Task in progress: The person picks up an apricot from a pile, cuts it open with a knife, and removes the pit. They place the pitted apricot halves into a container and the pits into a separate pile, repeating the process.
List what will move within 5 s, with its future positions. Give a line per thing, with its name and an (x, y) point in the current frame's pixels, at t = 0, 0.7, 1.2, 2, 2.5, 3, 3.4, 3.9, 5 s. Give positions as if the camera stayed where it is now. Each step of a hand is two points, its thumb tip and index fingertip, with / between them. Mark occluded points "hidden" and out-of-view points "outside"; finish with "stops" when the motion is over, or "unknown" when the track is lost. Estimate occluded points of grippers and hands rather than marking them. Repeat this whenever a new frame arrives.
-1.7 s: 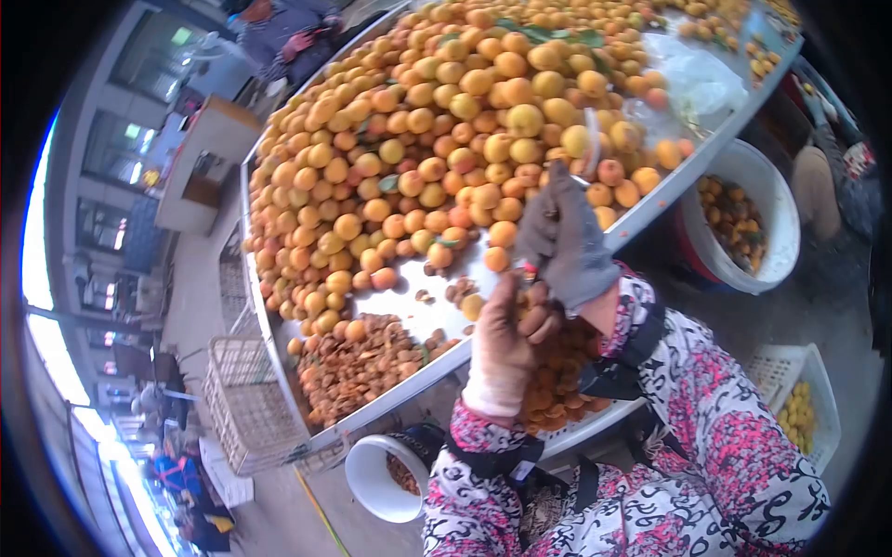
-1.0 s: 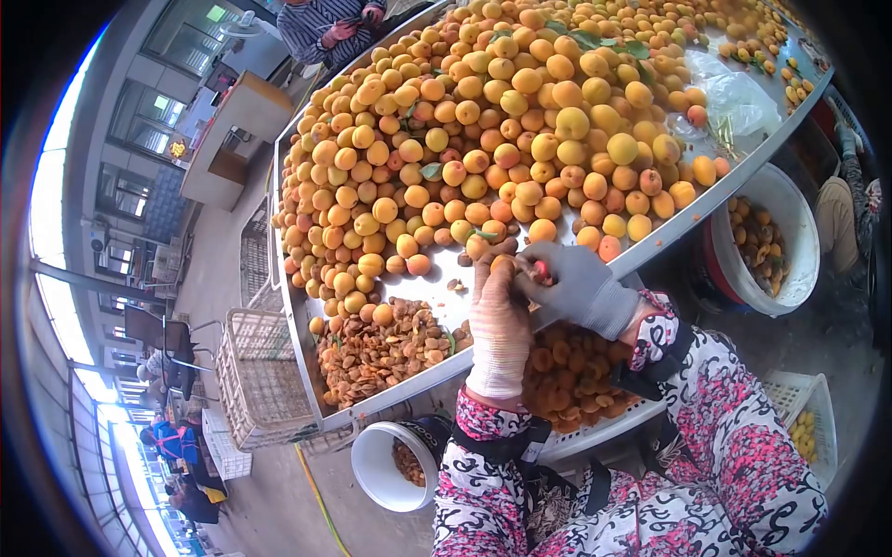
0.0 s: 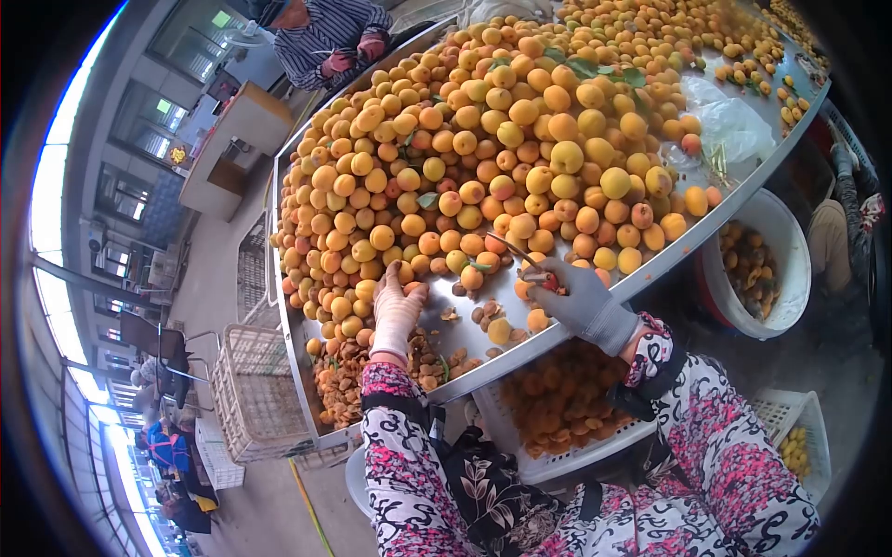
red-handled curved knife: (537, 269) (532, 274) (533, 275) (526, 288) (563, 218) (520, 271) (539, 259) (546, 261) (526, 324)
yellow apricot: hidden (473, 302) (505, 307) (493, 313) (509, 311) (499, 307) (510, 304) (517, 291) (488, 307)
left hand: (424, 288)/(397, 263) (481, 311)/(458, 281) (521, 325)/(497, 284) (481, 319)/(501, 293) (495, 317)/(524, 286) (487, 308)/(503, 283) (512, 310)/(508, 279) (521, 306)/(495, 273) (492, 312)/(494, 295)
right hand: (529, 291)/(533, 274) (526, 298)/(531, 288) (516, 299)/(520, 295) (515, 303)/(518, 298) (547, 223)/(536, 215) (508, 308)/(512, 293) (530, 287)/(538, 267) (529, 279)/(530, 283) (520, 336)/(526, 324)

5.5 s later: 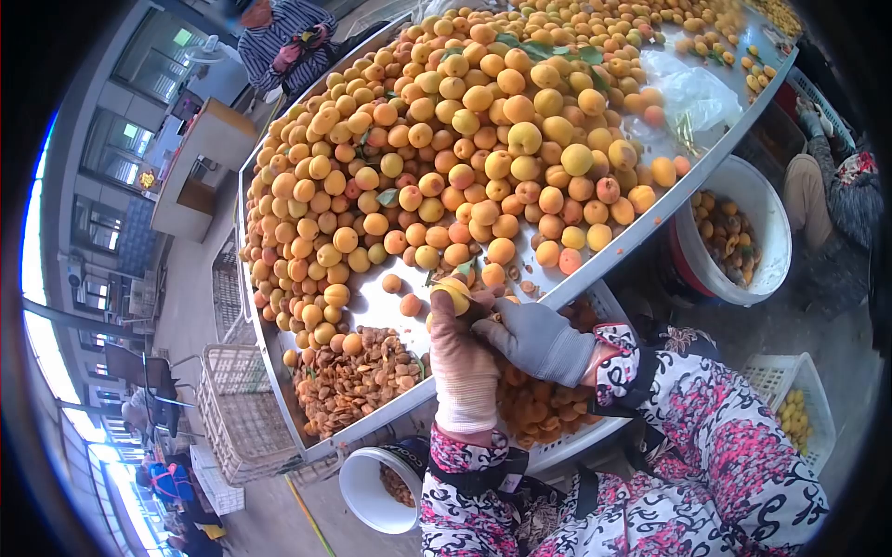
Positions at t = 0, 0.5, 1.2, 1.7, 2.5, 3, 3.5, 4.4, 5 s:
red-handled curved knife: (488, 311) (488, 310) (495, 298) (490, 304) (494, 282) (515, 245) (486, 280) (488, 270) (509, 236)
yellow apricot: (450, 297) (449, 295) (454, 290) (457, 294) (447, 295) (495, 286) (486, 286) (471, 285) (479, 278)
left hand: (437, 301)/(460, 281) (436, 297)/(458, 283) (434, 288)/(441, 266) (433, 288)/(450, 268) (429, 296)/(441, 273) (511, 291)/(490, 265) (491, 280)/(510, 265) (477, 278)/(499, 268) (487, 284)/(495, 274)
right hand: (479, 325)/(491, 315) (478, 325)/(491, 318) (485, 315)/(506, 307) (482, 321)/(499, 305) (492, 305)/(498, 305) (489, 268)/(492, 267) (488, 285)/(505, 275) (480, 280)/(494, 274) (489, 249)/(497, 263)

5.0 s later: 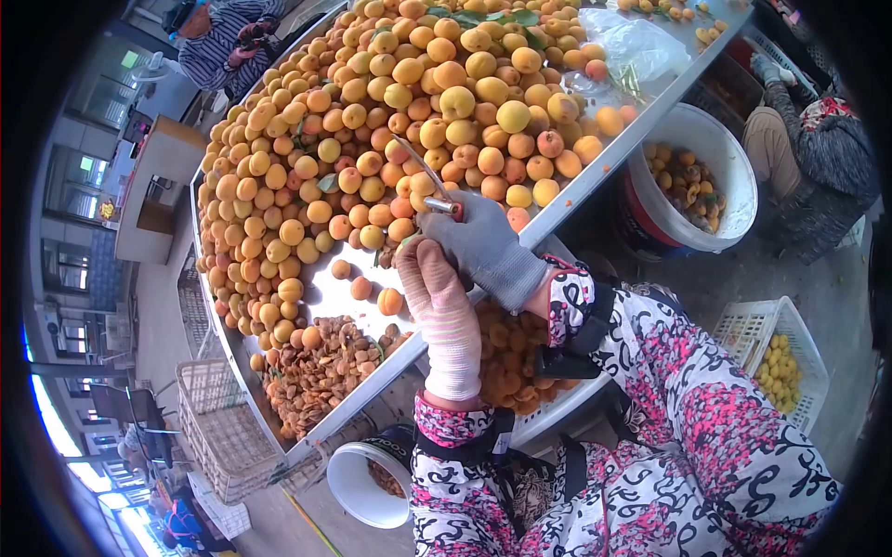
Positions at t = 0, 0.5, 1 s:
red-handled curved knife: (442, 199) (431, 231) (409, 247)
left hand: (421, 250)/(431, 240) (412, 241)/(439, 228) (387, 270)/(411, 248)
right hand: (421, 215)/(433, 229) (415, 236)/(427, 238) (385, 265)/(409, 261)

